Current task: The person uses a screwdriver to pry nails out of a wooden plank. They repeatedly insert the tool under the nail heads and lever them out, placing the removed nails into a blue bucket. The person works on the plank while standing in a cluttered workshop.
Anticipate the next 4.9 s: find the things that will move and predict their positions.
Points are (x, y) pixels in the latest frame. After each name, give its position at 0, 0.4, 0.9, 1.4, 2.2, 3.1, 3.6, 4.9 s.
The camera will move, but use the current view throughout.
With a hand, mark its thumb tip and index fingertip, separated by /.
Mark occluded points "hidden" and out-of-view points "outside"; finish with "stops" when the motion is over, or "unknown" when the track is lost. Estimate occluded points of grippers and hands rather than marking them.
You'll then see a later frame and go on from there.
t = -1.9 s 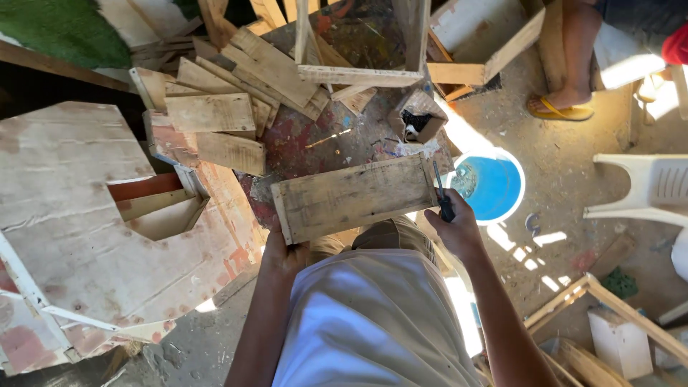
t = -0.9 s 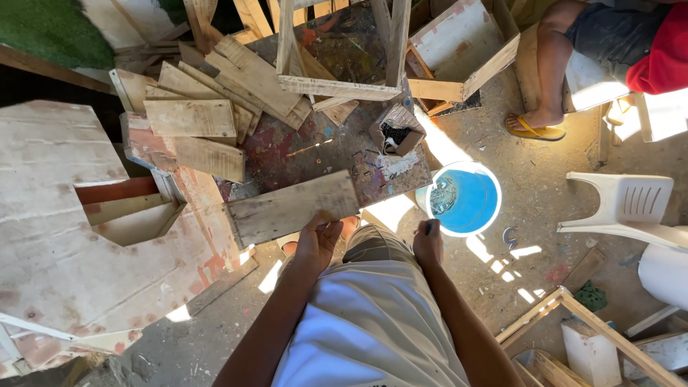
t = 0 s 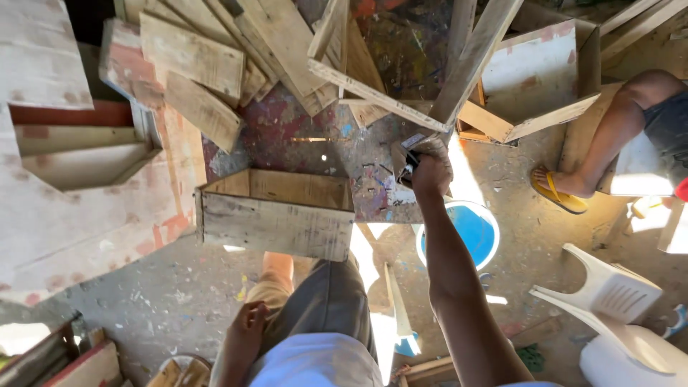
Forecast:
black-handled screwdriver: (411, 159) (410, 163) (411, 164) (412, 251) (376, 282) (374, 275) (372, 270) (368, 276)
small black screw: hidden hidden hidden (396, 228) (349, 261) (346, 257) (342, 262) hidden
left hand: (262, 309)/(265, 307) (256, 314)/(260, 311) (258, 315)/(261, 309) (301, 291)/(305, 277) (343, 262)/(347, 258) (329, 263)/(355, 222) (329, 263)/(354, 223) (350, 255)/(345, 251)
right hand: (421, 171)/(415, 165) (421, 172)/(420, 167) (415, 173)/(416, 162) (400, 235)/(403, 225) (353, 265)/(357, 257) (352, 261)/(357, 253) (350, 256)/(354, 251) (355, 279)/(366, 264)

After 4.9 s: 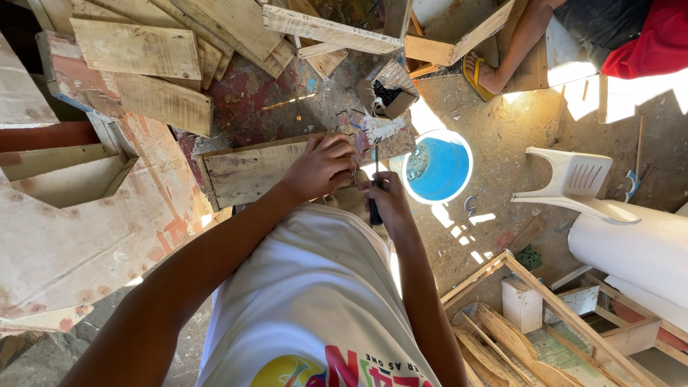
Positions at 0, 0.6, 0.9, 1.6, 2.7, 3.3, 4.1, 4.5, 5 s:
black-handled screwdriver: (376, 187) (380, 198) (394, 197) (379, 200) (377, 183) (374, 184) (377, 182) (370, 182) (376, 186)
left hand: (355, 174)/(349, 172) (352, 173)/(350, 172) (351, 175)/(348, 172) (351, 175)/(350, 173) (351, 175)/(349, 174) (343, 178)/(358, 136) stops
right hand: (366, 192)/(371, 179) (379, 207)/(377, 192) (392, 204)/(390, 187) (384, 210)/(375, 194) (385, 189)/(384, 181) (377, 193)/(386, 180) (372, 189)/(391, 182) (379, 196)/(382, 179) (376, 189)/(397, 187)

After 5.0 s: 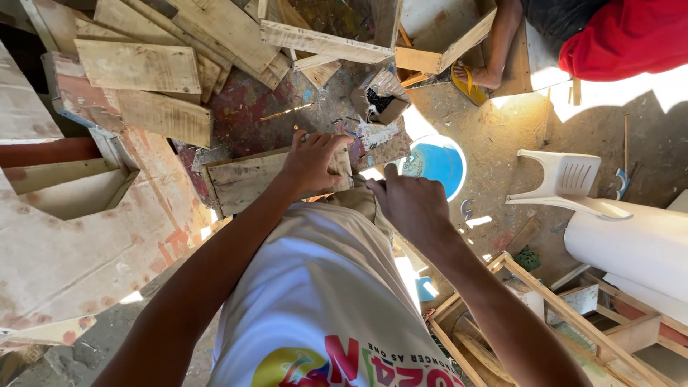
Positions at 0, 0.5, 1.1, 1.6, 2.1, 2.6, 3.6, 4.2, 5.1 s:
black-handled screwdriver: (374, 184) (374, 181) (370, 182) (370, 185) (366, 182) (372, 185) (357, 181) (363, 186) (365, 183)
right hand: (375, 186)/(395, 184) (377, 197)/(388, 175) (367, 189)/(385, 176) (371, 192)/(388, 186) (376, 195)/(380, 184) (394, 202)/(394, 195) (369, 204)/(372, 196) (383, 207)/(381, 194) (367, 192)/(386, 187)

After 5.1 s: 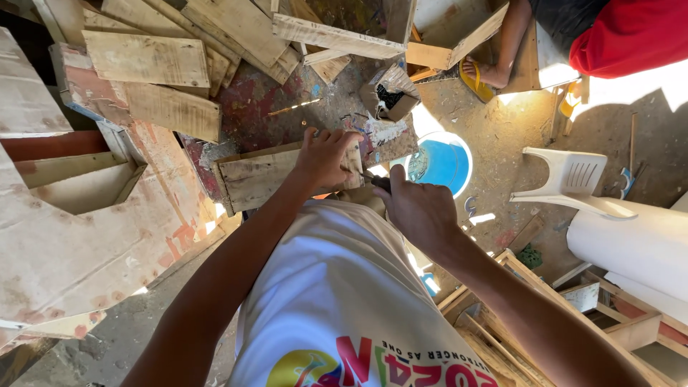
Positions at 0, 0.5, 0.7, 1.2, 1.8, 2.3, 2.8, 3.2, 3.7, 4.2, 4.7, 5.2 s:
black-handled screwdriver: (378, 182) (377, 185) (377, 182) (383, 180) (375, 185) (374, 188) (376, 196) (372, 185) (377, 185) stops
right hand: (381, 191)/(400, 186) (383, 202)/(388, 178) (378, 191)/(396, 184) (391, 191)/(402, 177) (396, 207)/(393, 196) (387, 210)/(390, 200) (374, 214)/(388, 204) (382, 207)/(378, 203) (381, 191)/(389, 191) (379, 198)/(390, 192) (389, 183)/(391, 197) (385, 195)/(393, 198)

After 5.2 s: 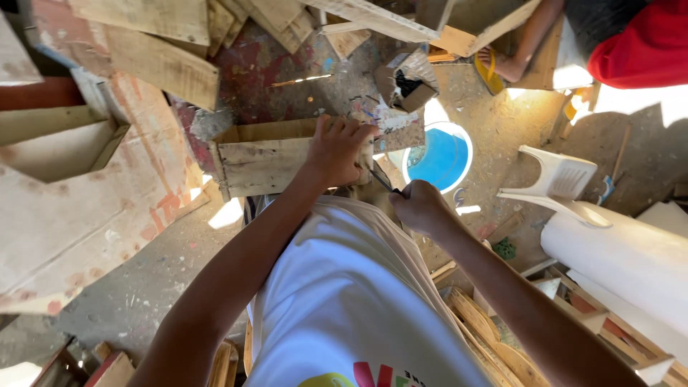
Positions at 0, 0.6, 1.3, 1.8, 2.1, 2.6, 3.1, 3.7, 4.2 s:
left hand: (362, 167)/(375, 130) (380, 142)/(361, 127) (379, 115)/(364, 115) stops
right hand: (396, 200)/(402, 202) (391, 210)/(395, 200) (406, 222)/(408, 198) (408, 208)/(414, 211) (421, 208)/(412, 193) (408, 210)/(413, 203) (394, 201)/(414, 189) (396, 193)/(419, 191) (407, 220)/(420, 204)

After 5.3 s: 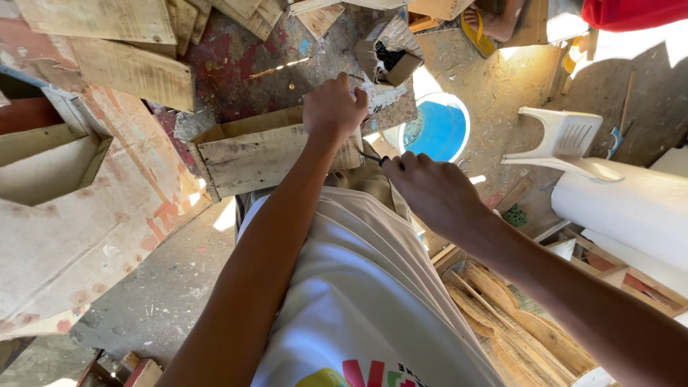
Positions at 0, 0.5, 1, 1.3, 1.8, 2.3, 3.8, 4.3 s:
black-handled screwdriver: (382, 161) (394, 163) (378, 169) (382, 169) (384, 175) (385, 169) (385, 178) (377, 180)
right hand: (419, 180)/(401, 170) (395, 165)/(419, 164) (378, 173)/(389, 184) (386, 185)/(397, 174) (383, 173)/(392, 184) (389, 159)/(389, 180) (379, 167)/(384, 180) (366, 196)/(380, 172)

